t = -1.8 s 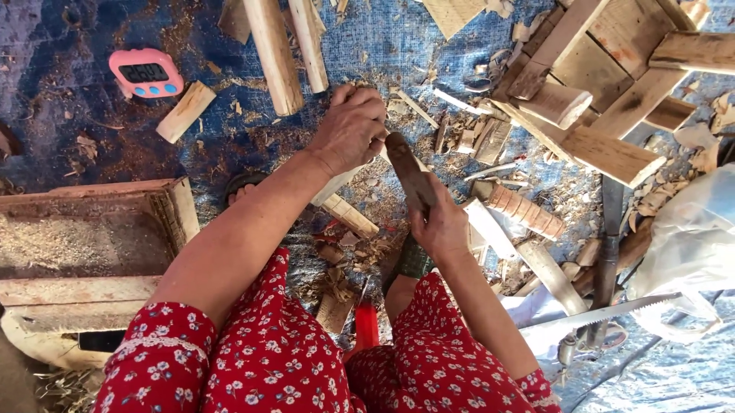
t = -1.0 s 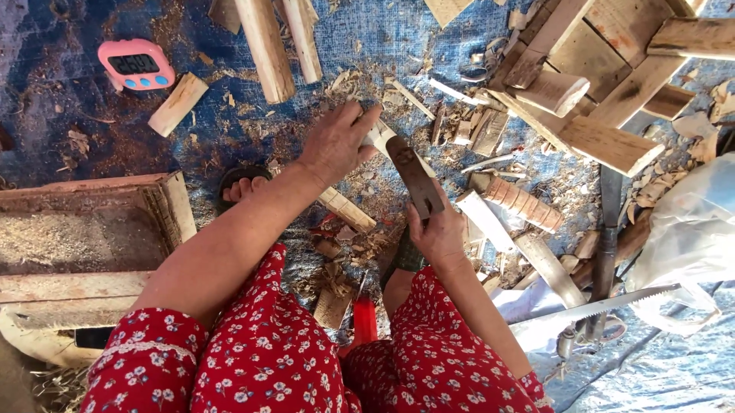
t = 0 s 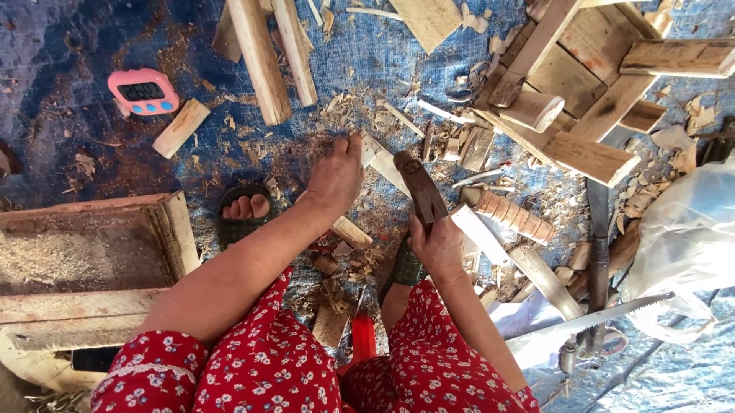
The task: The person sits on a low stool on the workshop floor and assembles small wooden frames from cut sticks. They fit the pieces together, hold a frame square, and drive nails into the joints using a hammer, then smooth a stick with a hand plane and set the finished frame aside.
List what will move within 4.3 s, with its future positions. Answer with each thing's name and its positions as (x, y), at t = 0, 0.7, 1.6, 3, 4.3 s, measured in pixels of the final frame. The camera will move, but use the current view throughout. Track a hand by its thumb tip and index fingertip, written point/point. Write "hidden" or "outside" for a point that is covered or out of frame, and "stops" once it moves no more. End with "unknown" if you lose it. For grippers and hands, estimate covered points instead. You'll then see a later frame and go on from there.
claw hammer: (423, 195) (406, 197) (400, 186) (407, 200) (410, 198)
left hand: (358, 166)/(353, 135) (359, 167)/(354, 145) (357, 163)/(355, 148) (376, 155)/(376, 152) (354, 179)/(346, 144)
right hand: (408, 215)/(425, 208) (402, 217)/(420, 193) (403, 206)/(416, 180) (404, 222)/(421, 198) (406, 219)/(423, 193)

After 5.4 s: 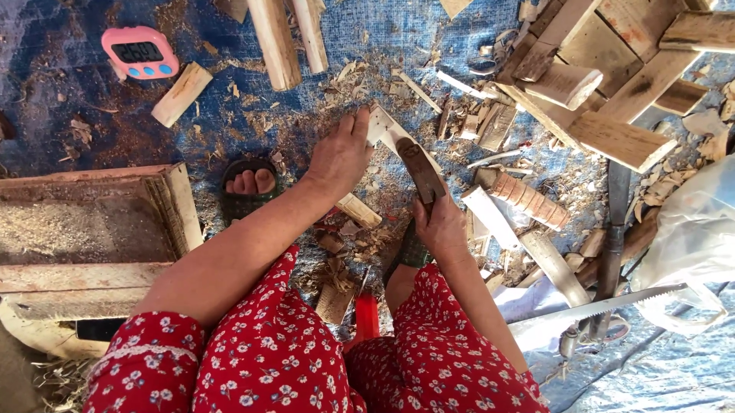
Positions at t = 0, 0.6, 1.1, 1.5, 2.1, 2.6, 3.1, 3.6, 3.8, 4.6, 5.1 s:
claw hammer: (423, 178) (406, 185) (421, 186) (455, 204) (413, 178) (427, 165) (458, 236) (405, 249) stops
L-shaped wooden frame: (381, 128) (378, 126) (383, 130) (384, 134) (379, 129) (380, 129) (379, 140) (354, 144) (351, 136) stops
left hand: (366, 145)/(362, 109) (367, 146)/(359, 114) (366, 145)/(365, 114) (362, 147)/(364, 122) (359, 145)/(361, 121) (363, 141)/(362, 116) (373, 153)/(366, 120) (357, 147)/(347, 118) (269, 144)/(263, 106) (247, 136)/(239, 131) (247, 122)/(238, 119)
right hand: (413, 200)/(434, 176) (411, 200)/(426, 172) (418, 203)/(425, 176) (424, 223)/(431, 220) (403, 192)/(407, 166) (405, 199)/(424, 173) (438, 248)/(444, 222) (463, 270)/(466, 254) (448, 257)/(446, 250) (391, 245)/(387, 233) (390, 247)/(385, 236)

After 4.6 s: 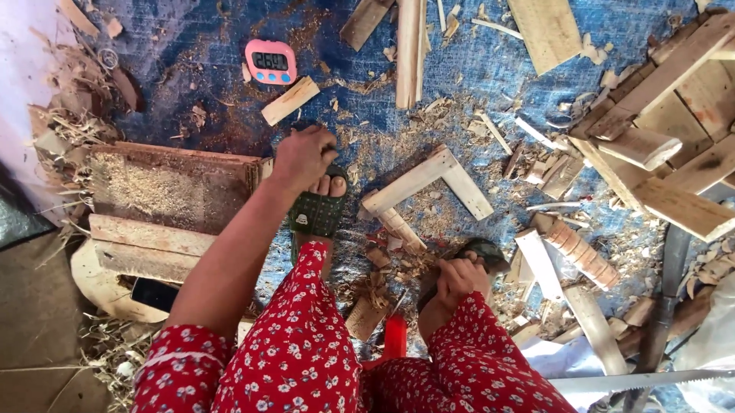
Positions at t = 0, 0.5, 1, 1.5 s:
left hand: (337, 151)/(332, 146) (340, 140)/(333, 136) (403, 172)/(406, 174) (465, 213)/(460, 214)
right hand: (441, 275)/(440, 262) (442, 276)/(439, 264) (469, 292)/(491, 271) (533, 235)/(558, 223)

